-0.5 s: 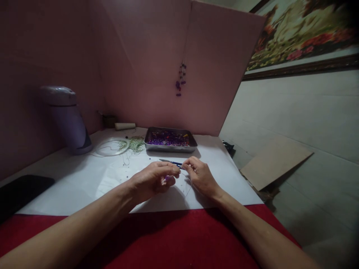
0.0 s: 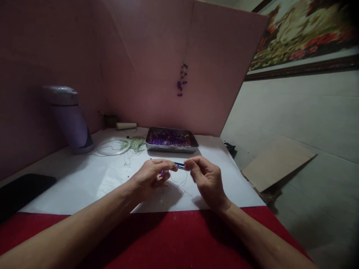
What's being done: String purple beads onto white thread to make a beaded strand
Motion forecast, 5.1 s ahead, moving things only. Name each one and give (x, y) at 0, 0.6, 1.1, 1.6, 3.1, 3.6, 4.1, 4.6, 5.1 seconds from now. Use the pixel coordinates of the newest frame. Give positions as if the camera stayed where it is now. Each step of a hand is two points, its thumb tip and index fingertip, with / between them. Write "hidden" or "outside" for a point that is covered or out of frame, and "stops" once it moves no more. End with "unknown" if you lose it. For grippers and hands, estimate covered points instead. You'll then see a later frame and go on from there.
white thread with purple beads: (168, 173) (169, 175) (179, 178) (174, 178) (170, 173) (170, 173) (170, 174) (172, 178) (171, 174)
left hand: (176, 166)/(176, 168) (176, 167)/(174, 171) (184, 179)/(182, 182) (183, 173)/(180, 176) (177, 165)/(175, 169) (180, 166)/(177, 169) (179, 169)/(176, 172) (183, 174)/(179, 177) (181, 167)/(181, 171)
right hand: (188, 162)/(185, 167) (179, 179)/(175, 182) (185, 165)/(183, 171) (182, 168)/(180, 174) (181, 171)/(180, 176) (181, 173)/(181, 180) (182, 179)/(178, 180) (187, 166)/(183, 168) (178, 172)/(179, 176)

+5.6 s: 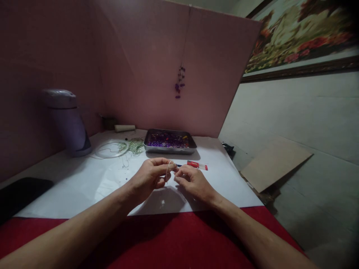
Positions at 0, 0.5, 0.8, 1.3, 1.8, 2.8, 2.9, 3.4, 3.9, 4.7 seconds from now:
white thread with purple beads: (167, 173) (172, 179) (173, 179) (172, 177) (168, 176) (165, 175) (165, 175) (165, 176) (165, 174) (164, 173)
left hand: (177, 166)/(176, 168) (181, 175)/(178, 181) (182, 174)/(178, 181) (178, 171)/(178, 174) (176, 169)/(175, 173) (174, 167)/(173, 169) (174, 167)/(173, 169) (175, 167)/(172, 169) (175, 165)/(171, 168) (172, 164)/(170, 166)
right hand: (177, 176)/(176, 181) (179, 170)/(179, 176) (180, 168)/(179, 173) (182, 167)/(182, 172) (183, 164)/(180, 169) (178, 176)/(181, 182) (177, 173)/(182, 185) (172, 180)/(173, 183) (172, 180)/(173, 175) (176, 169)/(178, 171)

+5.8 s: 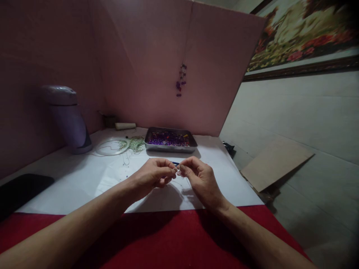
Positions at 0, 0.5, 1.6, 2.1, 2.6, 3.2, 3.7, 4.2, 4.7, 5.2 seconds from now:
white thread with purple beads: (176, 172) (176, 173) (172, 172) (178, 173) (179, 172) (179, 175) (175, 170) (168, 173) (166, 175) (171, 174)
left hand: (177, 173)/(176, 173) (178, 170)/(176, 174) (176, 168)/(173, 170) (181, 171)/(179, 173) (181, 173)/(181, 175) (182, 174)/(186, 176) (177, 167)/(175, 171) (176, 164)/(172, 169) (176, 164)/(172, 169) (177, 168)/(173, 174)
right hand: (182, 165)/(180, 169) (185, 168)/(178, 169) (182, 172)/(175, 174) (180, 168)/(178, 168) (180, 169)/(179, 165) (181, 173)/(178, 163) (179, 171)/(176, 164) (174, 174)/(174, 172) (174, 177)/(176, 184) (179, 170)/(179, 177)

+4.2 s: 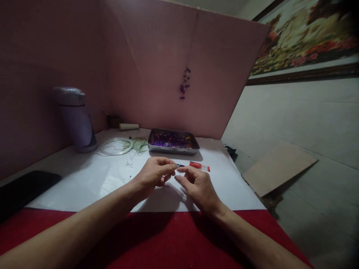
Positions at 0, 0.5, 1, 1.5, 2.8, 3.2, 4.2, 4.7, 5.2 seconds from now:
white thread with purple beads: (171, 174) (170, 175) (174, 175) (174, 173) (179, 174) (181, 175) (181, 170) (169, 176) (169, 176)
left hand: (179, 165)/(175, 170) (180, 165)/(175, 170) (181, 169)/(177, 175) (179, 167)/(175, 172) (178, 171)/(181, 178) (181, 173)/(181, 177) (185, 172)/(181, 179) (179, 166)/(177, 172) (180, 167)/(176, 172)
right hand: (177, 176)/(177, 173) (177, 178)/(179, 185) (183, 171)/(183, 178) (183, 169)/(181, 170) (181, 170)/(179, 168) (187, 162)/(185, 164) (192, 158)/(189, 156) (181, 169)/(183, 174) (181, 169)/(183, 177)

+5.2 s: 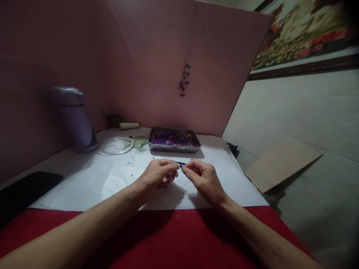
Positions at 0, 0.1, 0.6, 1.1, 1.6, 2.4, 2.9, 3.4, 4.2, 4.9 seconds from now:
left hand: (181, 165)/(177, 170) (181, 165)/(177, 171) (181, 165)/(177, 172) (187, 173)/(180, 181) (181, 166)/(178, 170) (181, 167)/(178, 173) (180, 160)/(180, 179) (177, 169)/(174, 172) (176, 163)/(172, 165) (178, 159)/(174, 163)
right hand: (182, 167)/(184, 175) (183, 167)/(186, 175) (184, 165)/(184, 174) (186, 165)/(186, 172) (182, 167)/(182, 171) (180, 168)/(180, 166) (179, 171)/(180, 171) (179, 174)/(179, 171) (178, 174)/(179, 179) (179, 171)/(180, 176)

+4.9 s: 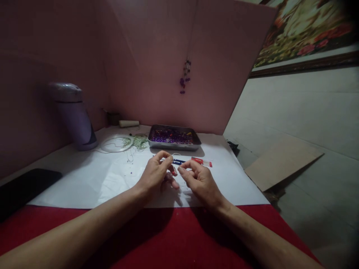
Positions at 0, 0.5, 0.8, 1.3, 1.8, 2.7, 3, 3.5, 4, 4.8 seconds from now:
white thread with purple beads: (169, 174) (174, 179) (175, 179) (174, 180) (173, 179) (171, 174) stops
left hand: (178, 156)/(173, 161) (184, 168)/(185, 173) (184, 170)/(185, 173) (184, 175)/(184, 174) (184, 171)/(185, 172) (180, 166)/(180, 165) (179, 169)/(182, 166) (180, 170)/(183, 165) (184, 173)/(183, 172) (179, 167)/(179, 169)
right hand: (178, 169)/(180, 174) (183, 162)/(185, 168) (183, 162)/(186, 167) (185, 163)/(187, 165) (189, 161)/(187, 162) (187, 163)/(188, 168) (188, 165)/(185, 166) (185, 166)/(182, 169) (186, 168)/(181, 167) (182, 172)/(181, 176)

